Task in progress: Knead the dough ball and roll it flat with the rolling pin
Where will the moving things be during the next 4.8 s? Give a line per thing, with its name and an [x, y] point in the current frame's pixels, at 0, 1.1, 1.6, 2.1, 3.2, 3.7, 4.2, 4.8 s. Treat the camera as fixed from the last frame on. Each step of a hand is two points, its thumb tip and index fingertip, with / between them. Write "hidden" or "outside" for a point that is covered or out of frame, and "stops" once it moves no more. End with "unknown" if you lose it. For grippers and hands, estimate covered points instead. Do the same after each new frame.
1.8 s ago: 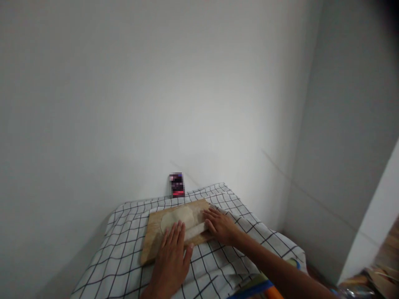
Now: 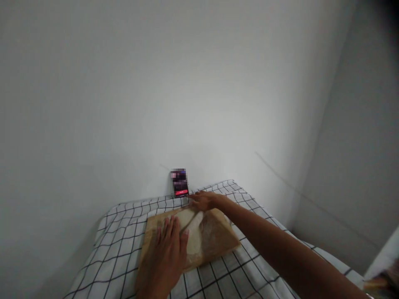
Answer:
pale wooden rolling pin: [190, 228] [193, 226] [198, 231] [194, 226] [199, 237] [201, 205] [205, 210] [199, 200]
left hand: [182, 240]/[184, 225] [184, 233]/[184, 222] [195, 241]/[189, 223] [185, 233]/[184, 222] [167, 230]/[174, 228] [178, 210]/[180, 214] [178, 212]/[181, 218] [190, 226]/[183, 217]
right hand: [190, 204]/[186, 198] [197, 202]/[195, 203] [210, 211]/[204, 208] [199, 203]/[197, 204] [221, 242]/[226, 230] [212, 214]/[205, 209] [214, 216]/[207, 209] [203, 210]/[206, 214]

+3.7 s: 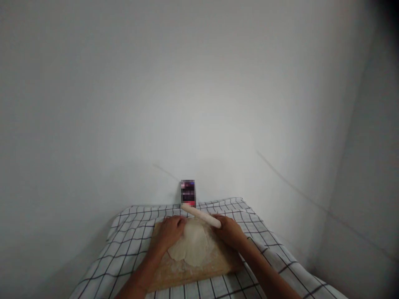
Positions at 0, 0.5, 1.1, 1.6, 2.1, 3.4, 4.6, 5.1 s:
pale wooden rolling pin: [206, 218] [210, 223] [205, 212] [187, 197] [203, 213] [194, 249] [194, 261] [191, 259]
flattened pale dough: [193, 241] [195, 245] [194, 247] [184, 236] [186, 238] [190, 241] stops
left hand: [184, 219]/[186, 223] [184, 220]/[186, 227] [193, 236]/[188, 226] [172, 212]/[181, 212] [180, 223]/[183, 222] [179, 232]/[182, 224] [182, 250]/[183, 234] [176, 249]/[178, 235]
right hand: [216, 228]/[210, 222] [218, 231]/[212, 223] [208, 223]/[211, 227] [185, 217]/[197, 220] [196, 225]/[201, 231] [206, 230]/[204, 229] [211, 246]/[209, 247] [205, 234]/[213, 249]

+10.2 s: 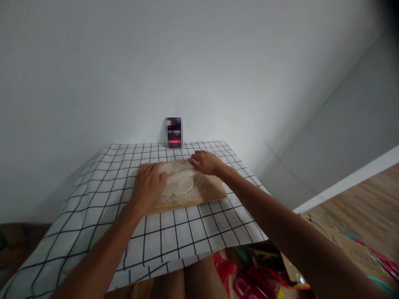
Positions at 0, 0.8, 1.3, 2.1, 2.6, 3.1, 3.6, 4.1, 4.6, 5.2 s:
pale wooden rolling pin: [178, 176] [181, 183] [180, 180] [181, 178] [182, 184] [180, 183] [180, 190] [180, 185] stops
left hand: [161, 173]/[164, 165] [167, 180]/[167, 169] [166, 176]/[166, 165] [169, 175]/[170, 167] [171, 180]/[172, 170] [169, 177]/[169, 167] [167, 188]/[170, 172] [167, 183]/[168, 172] [170, 184]/[170, 171] [172, 183]/[171, 170]
right hand: [189, 160]/[194, 166] [194, 170]/[193, 172] [194, 165]/[190, 168] [189, 163]/[188, 166] [197, 174]/[192, 175] [194, 168]/[192, 171] [196, 183]/[194, 184] [192, 168]/[192, 171] [195, 174]/[192, 173] [193, 172]/[190, 171]

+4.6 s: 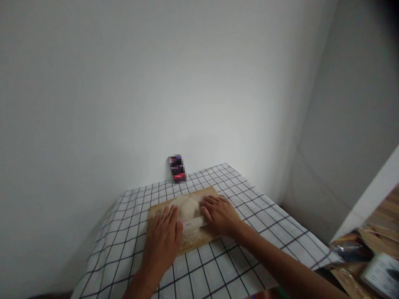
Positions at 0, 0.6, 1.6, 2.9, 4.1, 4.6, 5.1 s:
pale wooden rolling pin: [191, 224] [191, 223] [192, 227] [195, 234] [190, 218] [191, 223] [190, 215]
left hand: [180, 224]/[179, 209] [181, 223]/[180, 208] [183, 226]/[177, 210] [183, 233]/[180, 217] [175, 214]/[174, 205] [180, 226]/[176, 211] [176, 211]/[174, 202]
right hand: [202, 208]/[200, 208] [200, 207]/[198, 206] [202, 212]/[198, 207] [208, 218]/[206, 216] [198, 200]/[196, 195] [205, 207]/[200, 204] [197, 196]/[195, 197]

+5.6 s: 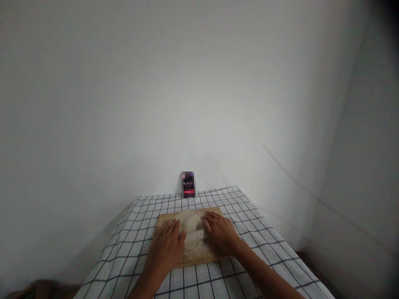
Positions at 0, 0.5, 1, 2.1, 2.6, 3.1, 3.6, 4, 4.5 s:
left hand: [181, 236]/[182, 227] [181, 241]/[184, 232] [185, 232]/[181, 219] [187, 231]/[186, 220] [188, 238]/[187, 224] [189, 234]/[186, 220] [187, 225]/[185, 217] [192, 243]/[191, 225] [188, 228]/[186, 217]
right hand: [205, 220]/[203, 224] [206, 226]/[204, 228] [204, 220]/[203, 219] [206, 224]/[205, 223] [206, 228]/[204, 225] [205, 223]/[203, 220] [200, 212]/[199, 213] [206, 225]/[204, 220] [203, 214]/[202, 212]

